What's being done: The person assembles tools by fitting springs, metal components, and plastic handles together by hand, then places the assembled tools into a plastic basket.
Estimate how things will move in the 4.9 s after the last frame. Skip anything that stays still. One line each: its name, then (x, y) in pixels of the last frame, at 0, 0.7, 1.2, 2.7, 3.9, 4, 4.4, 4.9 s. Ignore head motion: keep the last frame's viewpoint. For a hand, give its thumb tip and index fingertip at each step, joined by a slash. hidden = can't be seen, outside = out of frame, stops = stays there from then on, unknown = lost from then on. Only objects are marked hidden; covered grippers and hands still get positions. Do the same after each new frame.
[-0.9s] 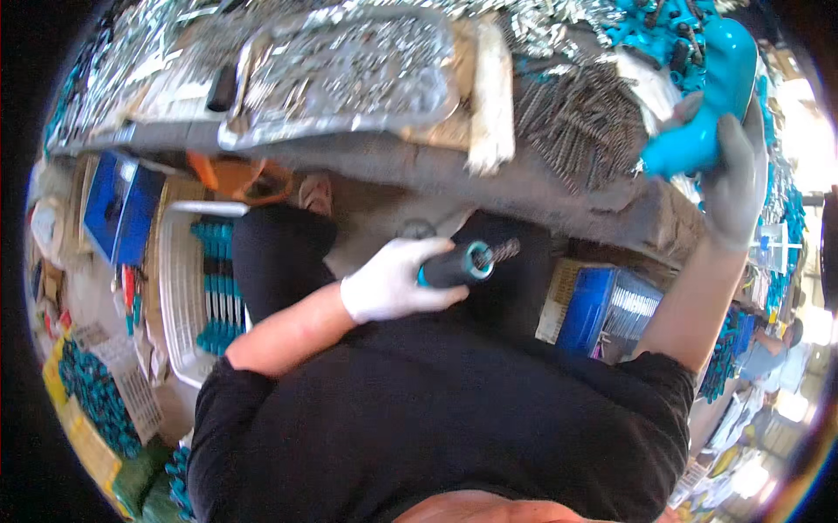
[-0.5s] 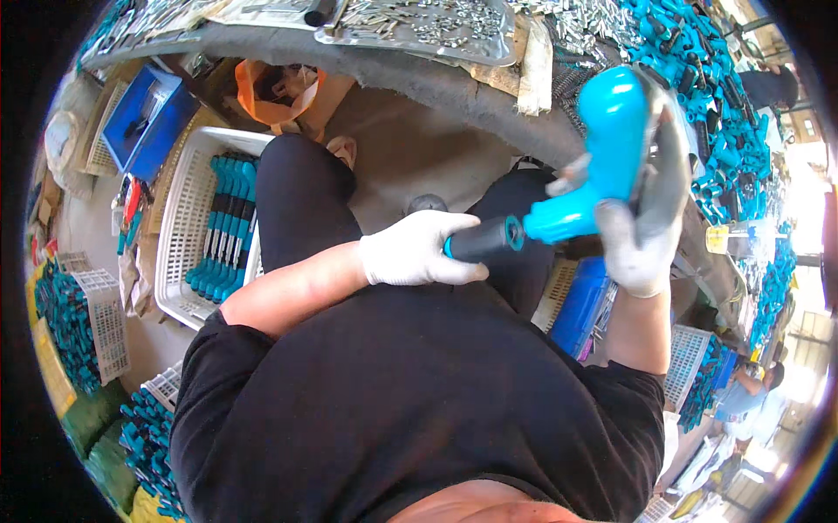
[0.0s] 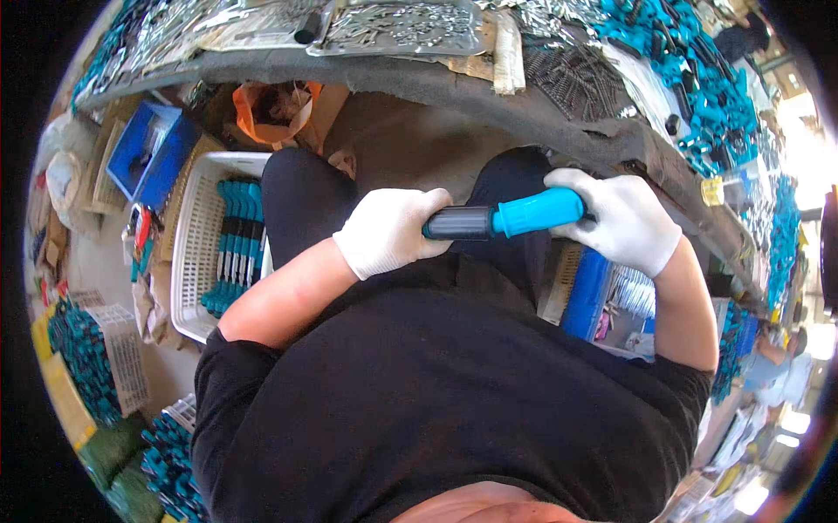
metal tool shaft with black and teal grip: (453, 224) (453, 221) (460, 218) (432, 228) (381, 173) (384, 177) (397, 193) (412, 212)
teal and black plastic pistol handle: (547, 209) (556, 155) (556, 148) (515, 179) (469, 159) (470, 162) (473, 176) (476, 191)
left hand: (446, 238)/(442, 212) (465, 249)/(460, 230) (471, 243)/(467, 220) (437, 247)/(435, 226) (408, 196)/(408, 185) (416, 203)/(418, 191) (405, 212)/(403, 199) (420, 234)/(416, 224)
right hand: (562, 227)/(556, 181) (537, 199)/(548, 190) (560, 168)/(556, 137) (550, 160)/(539, 204) (571, 182)/(556, 161) (551, 189)/(535, 159) (543, 173)/(531, 157) (519, 195)/(534, 176)

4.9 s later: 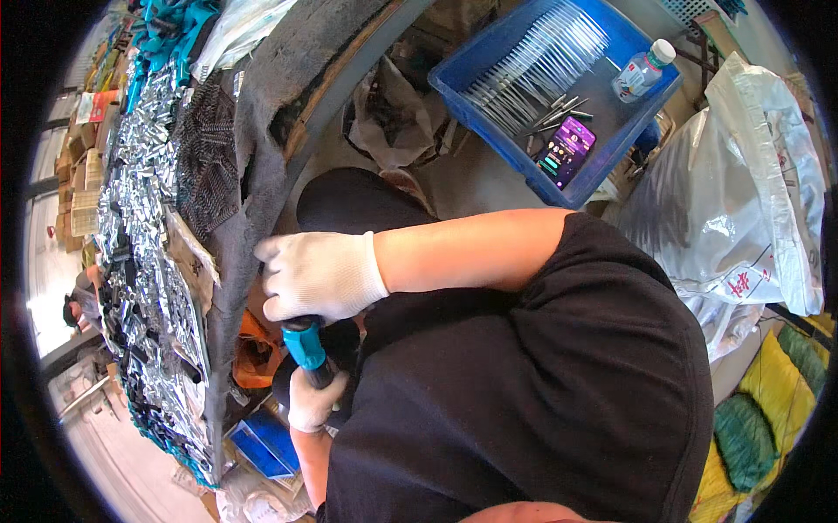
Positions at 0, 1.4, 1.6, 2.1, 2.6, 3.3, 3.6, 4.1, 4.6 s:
metal tool shaft with black and teal grip: (318, 374) (250, 356) (250, 358) (270, 372) (308, 386) (318, 366) stops
teal and black plastic pistol handle: (302, 335) (285, 396) (284, 399) (279, 431) (291, 450) (291, 429) stops
small silver metal component: hidden hidden hidden (229, 360) (299, 351) (307, 330) (310, 321) (305, 326) (313, 328)
left hand: (339, 371)/(330, 371) (226, 353)/(246, 326) (226, 354)/(242, 323) (271, 377)/(280, 354) (317, 384)/(304, 368) (325, 361)/(321, 348) stops
right hand: (303, 313)/(280, 304) (184, 157)/(179, 156) (175, 144)/(165, 141) (237, 359)/(220, 362) (303, 374)/(302, 350) (301, 357)/(299, 343) (306, 341)/(305, 325) (301, 350)/(296, 333) (311, 345)/(309, 330)

